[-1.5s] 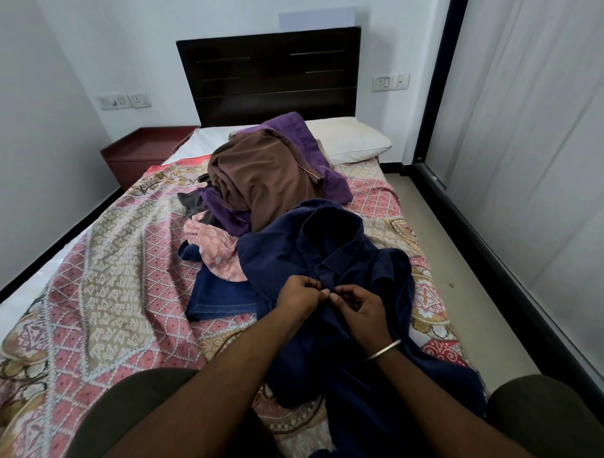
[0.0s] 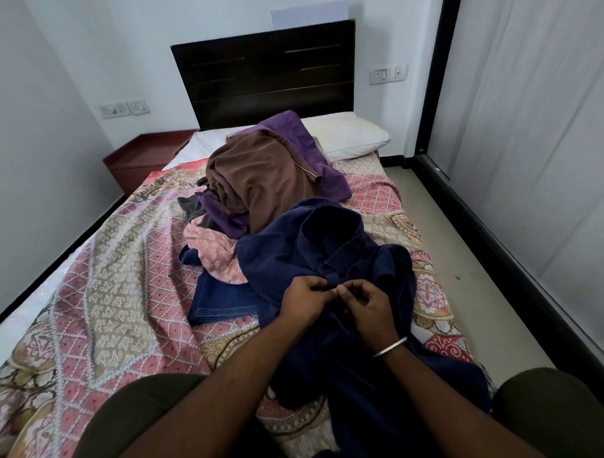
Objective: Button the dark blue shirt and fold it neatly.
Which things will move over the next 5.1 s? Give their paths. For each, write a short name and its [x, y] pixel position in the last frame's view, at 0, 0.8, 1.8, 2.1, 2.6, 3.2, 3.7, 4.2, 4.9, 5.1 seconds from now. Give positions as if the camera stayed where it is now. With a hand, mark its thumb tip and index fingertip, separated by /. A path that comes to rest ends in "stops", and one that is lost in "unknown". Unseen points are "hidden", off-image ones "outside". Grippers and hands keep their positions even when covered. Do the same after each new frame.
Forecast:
dark blue button-up shirt: [335, 326] [333, 326] [335, 324] [338, 326] [338, 326] [338, 326] [338, 328] [340, 331] [337, 333] [335, 342]
left hand: [340, 289]/[332, 287] [328, 289]/[330, 289] [330, 283]/[333, 284] [333, 283]/[337, 286] [330, 284]/[335, 287] [331, 284]/[336, 288] [334, 285]/[337, 288] [334, 284]/[335, 294] [330, 298]/[329, 309] [328, 316]/[331, 320]
right hand: [342, 289]/[340, 292] [351, 290]/[350, 285] [346, 281]/[347, 281] [350, 279]/[354, 279] [338, 284]/[336, 281] [335, 290]/[340, 284] [341, 293]/[341, 286] [342, 293]/[343, 289] [338, 294]/[340, 288] [333, 311]/[344, 302]

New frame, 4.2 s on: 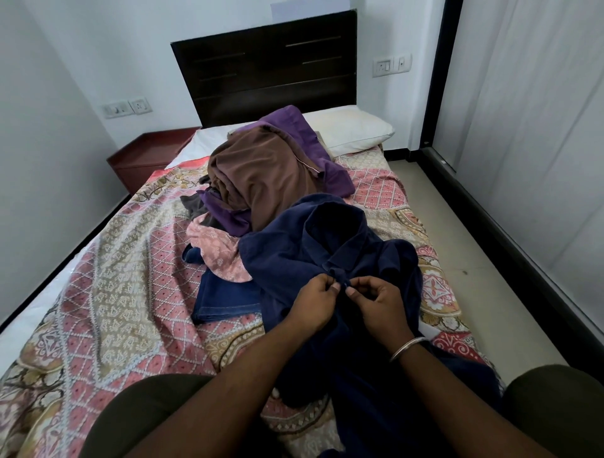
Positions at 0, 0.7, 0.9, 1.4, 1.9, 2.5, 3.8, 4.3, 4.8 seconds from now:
dark blue button-up shirt: [344, 329] [341, 330] [339, 340] [341, 320] [340, 309] [337, 305] [336, 311] [339, 314] [340, 316]
left hand: [338, 280]/[339, 291] [333, 296]/[333, 306] [332, 314]/[335, 318] [321, 266]/[335, 250] [304, 237]/[302, 241] [321, 239]/[327, 238] [332, 248]/[333, 246] [338, 257]/[340, 249] [341, 257]/[341, 247]
right hand: [346, 290]/[347, 285] [342, 291]/[344, 285] [337, 308]/[348, 300] [346, 269]/[331, 248] [347, 241]/[343, 239] [342, 238]/[338, 235] [334, 249]/[333, 247] [345, 249]/[343, 249] [350, 251]/[347, 253]

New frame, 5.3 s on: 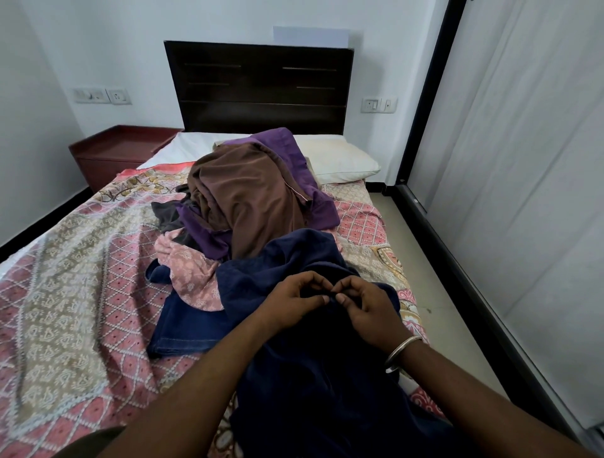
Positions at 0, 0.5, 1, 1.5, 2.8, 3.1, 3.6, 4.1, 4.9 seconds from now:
dark blue button-up shirt: [323, 359] [327, 363] [339, 376] [337, 364] [379, 255] [387, 218] hidden hidden hidden
left hand: [327, 298]/[331, 289] [330, 303]/[334, 293] [338, 316]/[341, 301] [330, 310]/[336, 300] [343, 255]/[322, 276] [317, 250]/[286, 277] outside unknown
right hand: [338, 297]/[334, 295] [337, 296]/[332, 291] [349, 303]/[343, 298] [355, 304]/[352, 305] [356, 231]/[363, 256] [330, 223]/[340, 197] outside unknown

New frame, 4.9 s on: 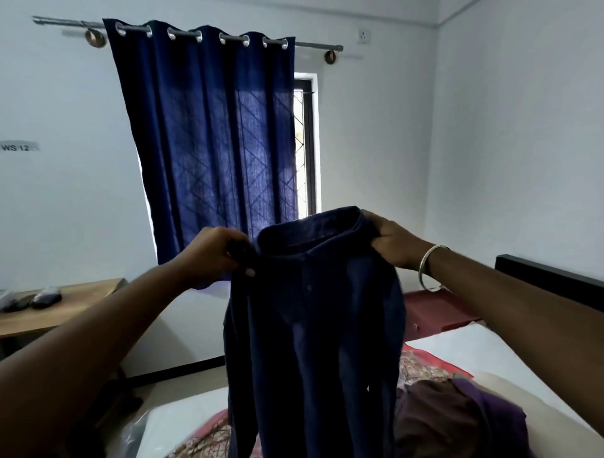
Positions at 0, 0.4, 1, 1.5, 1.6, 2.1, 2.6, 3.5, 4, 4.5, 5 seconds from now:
dark blue button-up shirt: [316, 345] [299, 376] [299, 431] outside outside outside outside outside stops
pile of brown, purple and pink clothes: [453, 420] [453, 420] [453, 420] [453, 420] [453, 420] [453, 420] [453, 420] [396, 401] [434, 380] [481, 371] [482, 407]
left hand: [244, 272]/[246, 263] [251, 271]/[244, 272] [231, 324]/[227, 308] [214, 410]/[224, 410] outside outside outside [384, 457]/outside [411, 435]/[402, 433] [474, 398]/[476, 391] outside/[371, 435]
right hand: [374, 243]/[345, 229] [384, 247]/[357, 231] [382, 268]/[381, 276] [387, 372]/[391, 394] [396, 421]/[391, 437] outside outside/[334, 456] outside/[416, 456] outside/[431, 439] [494, 409]/[494, 389] outside/[475, 457]

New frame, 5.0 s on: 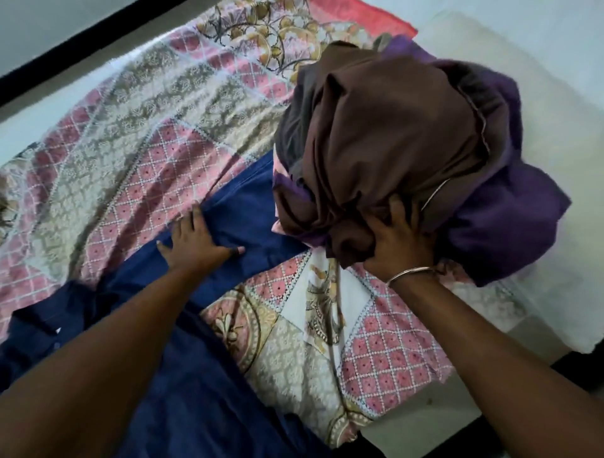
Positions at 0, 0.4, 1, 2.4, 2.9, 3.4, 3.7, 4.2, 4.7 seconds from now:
dark blue button-up shirt: [170, 406] [170, 406] [170, 406] outside outside outside [10, 429] outside outside
pile of brown, purple and pink clothes: [406, 151] [404, 152] [419, 159] stops
blue denim garment: [236, 227] [240, 249] [358, 208] [394, 182] stops
left hand: [241, 245]/[196, 206] [224, 231]/[219, 226] [347, 181]/[363, 190] outside outside outside outside outside outside
right hand: [359, 251]/[363, 210] [338, 268]/[353, 221] [410, 229]/[397, 218] [110, 299]/[108, 304] [50, 283]/[61, 271] [60, 298]/[61, 272] [153, 425]/[176, 396] [158, 442]/[179, 435] outside

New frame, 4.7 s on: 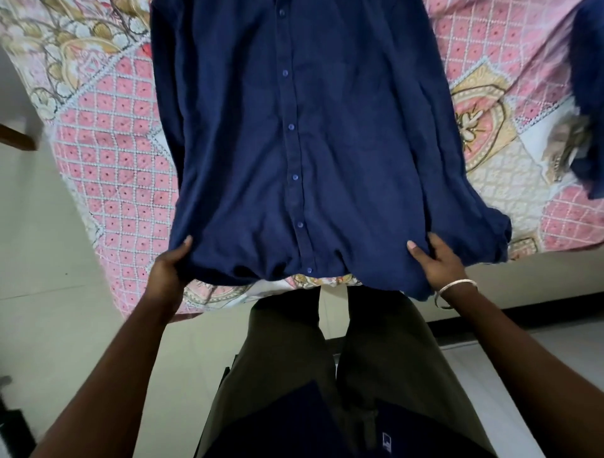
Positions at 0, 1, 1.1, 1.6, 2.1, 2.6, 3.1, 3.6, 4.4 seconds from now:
dark blue button-up shirt: [300, 132] [293, 146] [295, 151] [299, 152] [306, 162] [315, 163] [425, 188] [511, 167] [519, 159]
left hand: [196, 238]/[205, 238] [196, 277]/[187, 283] [189, 279]/[182, 285] [195, 288]/[198, 286] [205, 312]/[208, 299] [192, 310]/[173, 300] [390, 226]/[386, 211] [476, 185]/[445, 172] [516, 196]/[515, 190]
right hand: [402, 242]/[409, 235] [388, 258]/[394, 257] [408, 254]/[407, 254] [435, 248]/[433, 255] [437, 261]/[429, 263] [431, 279]/[438, 280] [505, 214]/[516, 213] [557, 191]/[551, 193] [567, 193]/[553, 204]

